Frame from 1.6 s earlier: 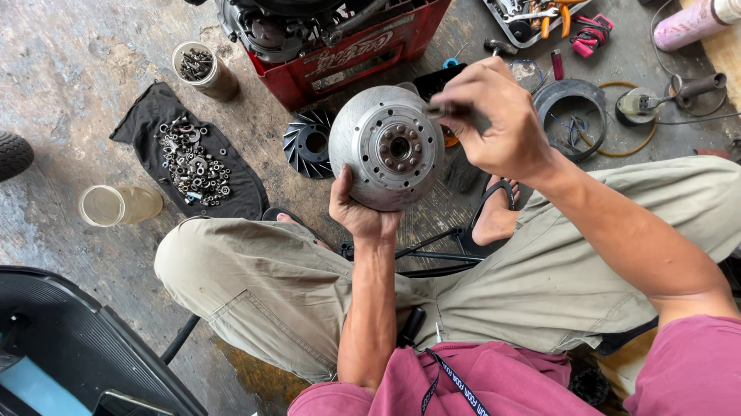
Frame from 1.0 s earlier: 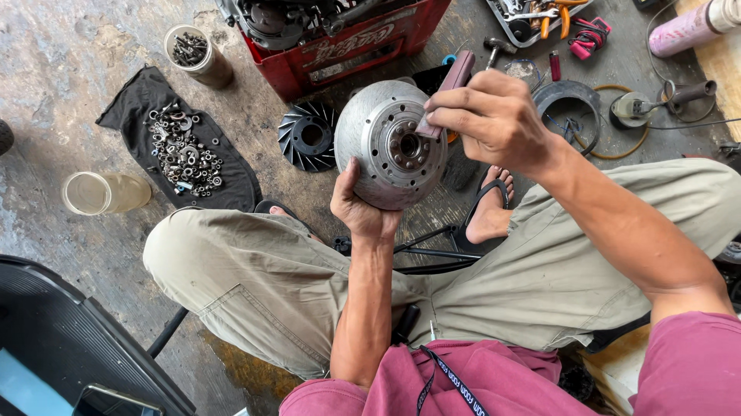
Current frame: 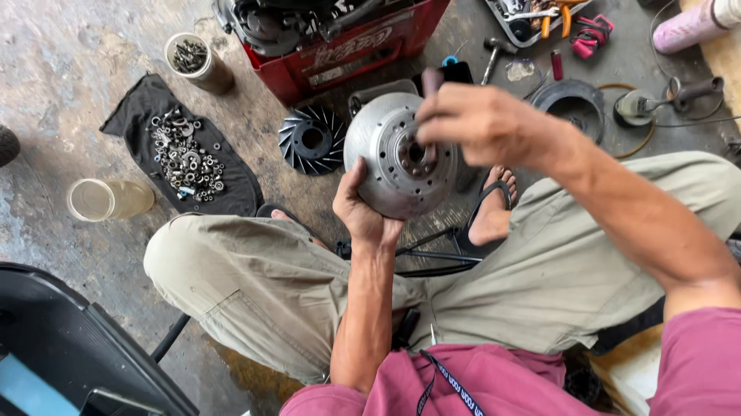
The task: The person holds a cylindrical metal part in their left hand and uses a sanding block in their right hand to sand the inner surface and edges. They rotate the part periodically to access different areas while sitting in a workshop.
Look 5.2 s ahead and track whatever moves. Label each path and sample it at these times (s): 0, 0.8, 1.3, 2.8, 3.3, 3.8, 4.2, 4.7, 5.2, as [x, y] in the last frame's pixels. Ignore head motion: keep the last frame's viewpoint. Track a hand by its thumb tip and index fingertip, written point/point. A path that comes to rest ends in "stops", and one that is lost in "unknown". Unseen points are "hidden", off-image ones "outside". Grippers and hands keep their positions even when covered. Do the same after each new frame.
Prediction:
round silver metal flywheel: [399, 155] [394, 152] [387, 148] [388, 150] [393, 151] [391, 152] [389, 152] [384, 153] [391, 154]
folded maroon sandpaper block: [430, 102] [428, 123] [427, 117] [430, 107] [435, 102] [435, 114] [436, 104] [452, 92] [462, 76]
left hand: [361, 161]/[377, 142] [355, 163]/[368, 145] [348, 167]/[358, 149] [344, 179]/[355, 156] [346, 174]/[359, 155] [350, 171]/[356, 167] [347, 171]/[353, 174] [339, 174]/[350, 157] [344, 175]/[356, 154]
right hand: [456, 117]/[423, 135] [438, 121]/[419, 118] [438, 115]/[423, 107] [440, 134]/[422, 147] [443, 121]/[436, 138] [444, 137]/[431, 145] [429, 130]/[430, 131] [457, 119]/[405, 143] [467, 113]/[427, 120]

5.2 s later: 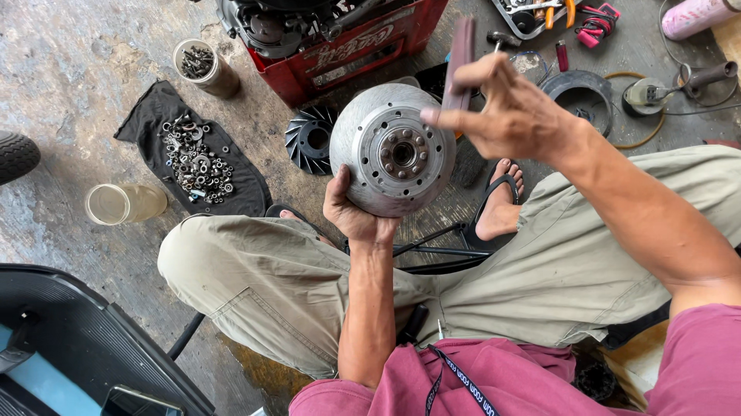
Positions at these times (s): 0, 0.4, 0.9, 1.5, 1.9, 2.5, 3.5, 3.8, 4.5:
folded maroon sandpaper block: [459, 69] [432, 137] [434, 137] [435, 122] [429, 126] [434, 125] [430, 126] [421, 136] [431, 125]
left hand: [345, 170]/[357, 149] [340, 174]/[349, 160] [351, 167]/[362, 144] [348, 167]/[360, 142] [353, 163]/[368, 138] [350, 161]/[369, 134] [347, 159]/[365, 132] [344, 166]/[353, 143] [343, 174]/[354, 150]
right hand: [464, 106]/[424, 114] [439, 131]/[431, 126] [422, 133]/[419, 133] [412, 126]/[417, 122] [422, 121]/[423, 120] [431, 117]/[430, 119] [426, 113]/[429, 117] [425, 131]/[425, 140] [436, 134]/[418, 146]

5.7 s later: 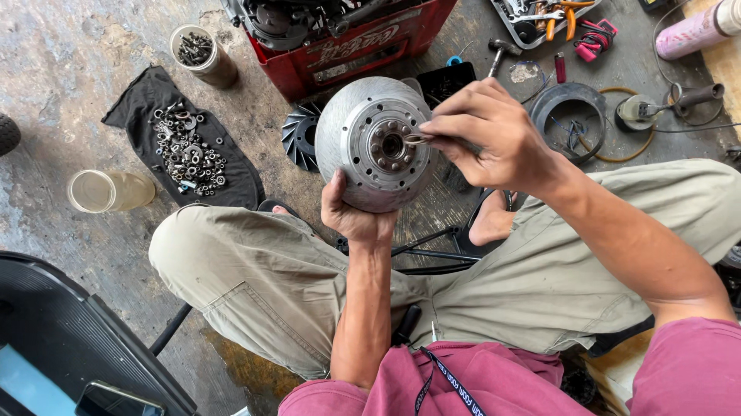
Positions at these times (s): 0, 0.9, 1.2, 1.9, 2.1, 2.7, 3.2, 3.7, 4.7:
round silver metal flywheel: [376, 143] [382, 145] [384, 148] [392, 146] [393, 148] [391, 146] [388, 143] [392, 150] [381, 147]
folded maroon sandpaper block: [442, 140] [440, 129] [437, 133] [428, 136] [423, 136] [432, 131] [436, 148] [440, 161] [417, 145]
left hand: [339, 175]/[350, 155] [346, 165]/[357, 142] [346, 166]/[360, 143] [356, 158]/[371, 137] [354, 158]/[376, 132] [351, 158]/[366, 136] [349, 163]/[360, 142] [357, 163]/[372, 140] [353, 157]/[370, 137]
right hand: [434, 137]/[425, 127] [423, 128]/[420, 126] [421, 132]/[414, 127] [444, 115]/[427, 125] [437, 123]/[422, 129] [434, 127]/[430, 124] [427, 152]/[428, 145] [427, 163]/[425, 159] [408, 145]/[410, 141]

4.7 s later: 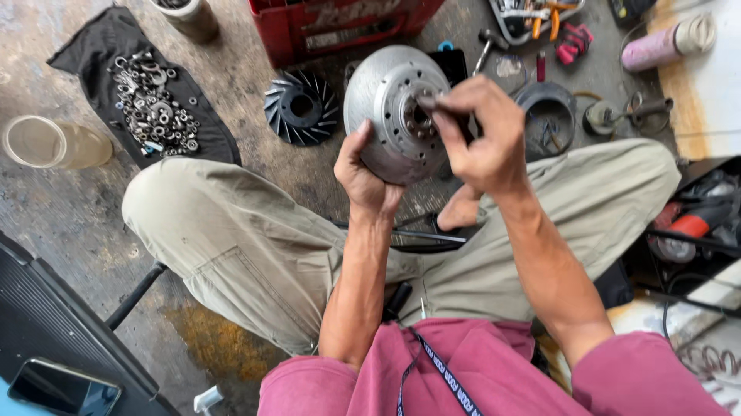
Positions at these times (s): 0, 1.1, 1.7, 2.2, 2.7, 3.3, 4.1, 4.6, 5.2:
folded maroon sandpaper block: [446, 110] [448, 117] [453, 118] [450, 114] [446, 110] [443, 114] [449, 105] [480, 122] [497, 123]
left hand: [367, 121]/[386, 103] [362, 122]/[379, 105] [364, 124]/[380, 105] [368, 124]/[384, 106] [366, 123]/[381, 105] [370, 122]/[388, 107] [359, 134]/[372, 116] [352, 133]/[363, 110] [353, 134]/[362, 111]
right hand: [437, 109]/[439, 104] [442, 118]/[441, 114] [445, 120]/[446, 115] [439, 111]/[437, 106] [434, 110]/[432, 106] [432, 111]/[428, 109] [439, 101]/[444, 96] [472, 131]/[443, 116] [487, 131]/[454, 118]

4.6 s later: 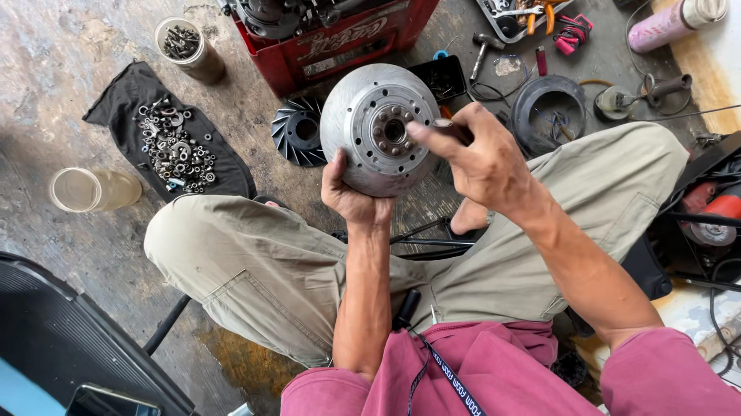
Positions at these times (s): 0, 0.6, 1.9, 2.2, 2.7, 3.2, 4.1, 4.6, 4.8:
folded maroon sandpaper block: [453, 131] [466, 130] [444, 144] [448, 141] [437, 144] [480, 117] [429, 129] stops
left hand: [341, 153]/[350, 129] [341, 154]/[349, 131] [343, 169]/[354, 133] [343, 170]/[355, 136] [338, 169]/[348, 135] [340, 168]/[350, 133] [347, 161]/[362, 132] [344, 161]/[361, 136] [343, 156]/[358, 133]
right hand: [448, 139]/[415, 129] [459, 139]/[424, 131] [433, 164]/[420, 159] [438, 162]/[428, 156] [422, 167]/[411, 162] [459, 152]/[430, 140] [416, 130]/[418, 121] [418, 132]/[419, 128] [413, 132]/[409, 128]

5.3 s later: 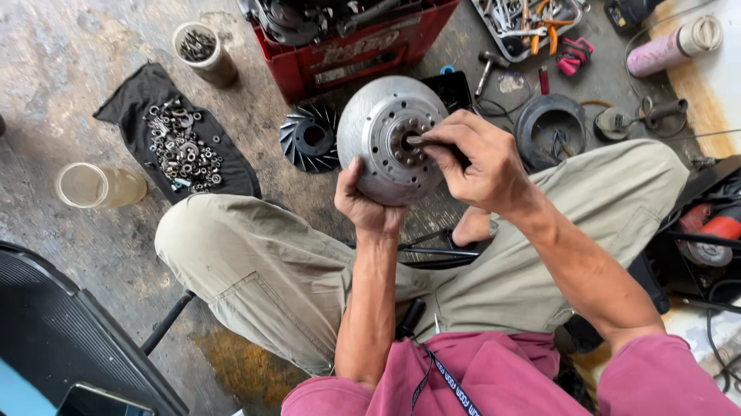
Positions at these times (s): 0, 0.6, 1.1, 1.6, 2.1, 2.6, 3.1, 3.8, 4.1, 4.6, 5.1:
folded maroon sandpaper block: [438, 144] [439, 136] [435, 126] [447, 138] [440, 131] [450, 138] [443, 157] [438, 146] [432, 148] [434, 157] [434, 158]
left hand: [357, 163]/[371, 139] [364, 159]/[377, 138] [365, 152]/[379, 129] [363, 154]/[376, 133] [369, 148]/[385, 127] [366, 150]/[380, 133] [363, 154]/[375, 133] [370, 150]/[387, 131] [367, 149]/[382, 131] [367, 155]/[380, 135] [366, 159]/[381, 137]
right hand: [424, 143]/[422, 140] [428, 136]/[425, 131] [424, 124]/[426, 120] [438, 136]/[444, 135] [421, 129]/[426, 126] [434, 142]/[436, 137] [442, 145]/[450, 138] [431, 135]/[440, 131] [427, 136]/[434, 132] [431, 143]/[443, 138] [432, 143]/[444, 138]

